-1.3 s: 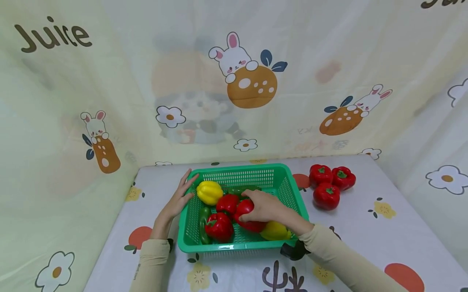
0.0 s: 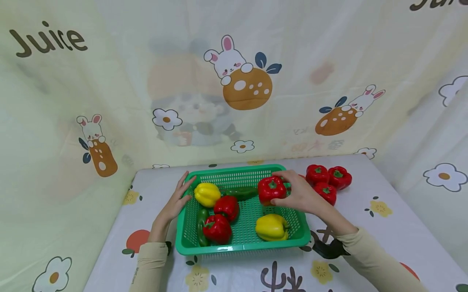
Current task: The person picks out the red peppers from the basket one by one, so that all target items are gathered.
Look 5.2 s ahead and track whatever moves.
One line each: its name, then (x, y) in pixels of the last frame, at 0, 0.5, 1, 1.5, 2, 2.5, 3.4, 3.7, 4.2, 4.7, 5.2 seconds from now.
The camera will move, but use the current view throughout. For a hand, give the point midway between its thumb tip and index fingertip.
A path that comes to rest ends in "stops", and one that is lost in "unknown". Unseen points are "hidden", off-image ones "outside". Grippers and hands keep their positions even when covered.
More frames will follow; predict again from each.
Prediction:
red bell pepper: (272, 191) (301, 182) (336, 177) (355, 184) (355, 194) (352, 199) (350, 201) stops
right hand: (280, 187) (309, 177) (343, 174) (360, 180) (359, 191) (357, 195) (355, 196) (356, 193) (346, 181) (301, 177) (258, 182)

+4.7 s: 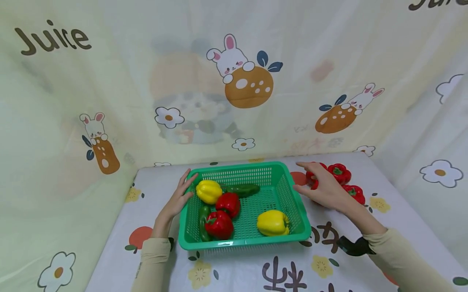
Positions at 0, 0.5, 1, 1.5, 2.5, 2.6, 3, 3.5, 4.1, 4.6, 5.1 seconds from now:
red bell pepper: (219, 225) (219, 225) (219, 225) (219, 225) (217, 224) (217, 224) (219, 224) (222, 221) (231, 217) (236, 214) (247, 207)
right hand: (302, 174) (260, 179) (237, 193) (225, 204) (222, 217) (223, 217) (225, 217) (230, 216) (237, 214) (243, 211) (254, 199)

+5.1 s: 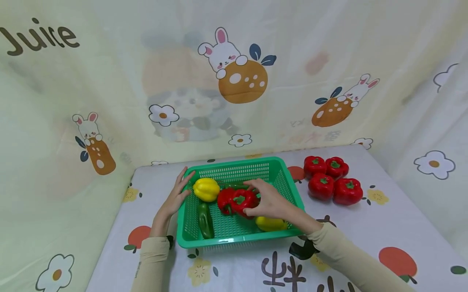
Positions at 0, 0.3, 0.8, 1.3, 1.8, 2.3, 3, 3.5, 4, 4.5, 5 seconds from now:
red bell pepper: (244, 204) (253, 198) (274, 191) (298, 187) (319, 190) (326, 203) (327, 208) stops
right hand: (251, 196) (260, 193) (281, 188) (306, 183) (328, 188) (332, 201) (332, 206) (334, 206) (334, 207) (334, 198) (311, 187)

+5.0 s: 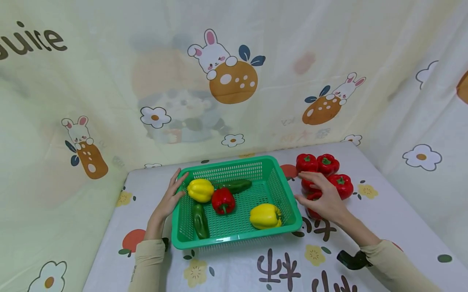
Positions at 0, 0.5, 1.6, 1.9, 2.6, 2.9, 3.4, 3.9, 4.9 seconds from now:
red bell pepper: (224, 201) (224, 201) (224, 201) (223, 202) (222, 202) (225, 202) (230, 198) (236, 194) (273, 181)
right hand: (303, 184) (273, 185) (234, 197) (232, 198) (229, 197) (231, 197) (235, 192) (242, 187) (281, 171)

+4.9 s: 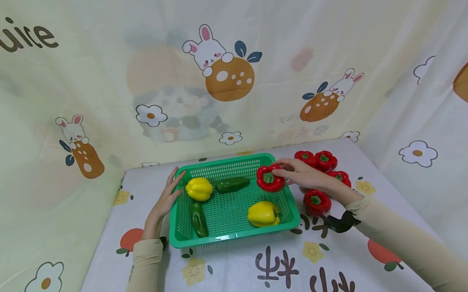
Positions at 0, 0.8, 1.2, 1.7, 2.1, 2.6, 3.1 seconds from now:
red bell pepper: (271, 178) (305, 177) (320, 179) (344, 187) (354, 195) (351, 207) (348, 209)
right hand: (278, 169) (316, 169) (333, 170) (355, 179) (366, 186) (363, 198) (360, 200)

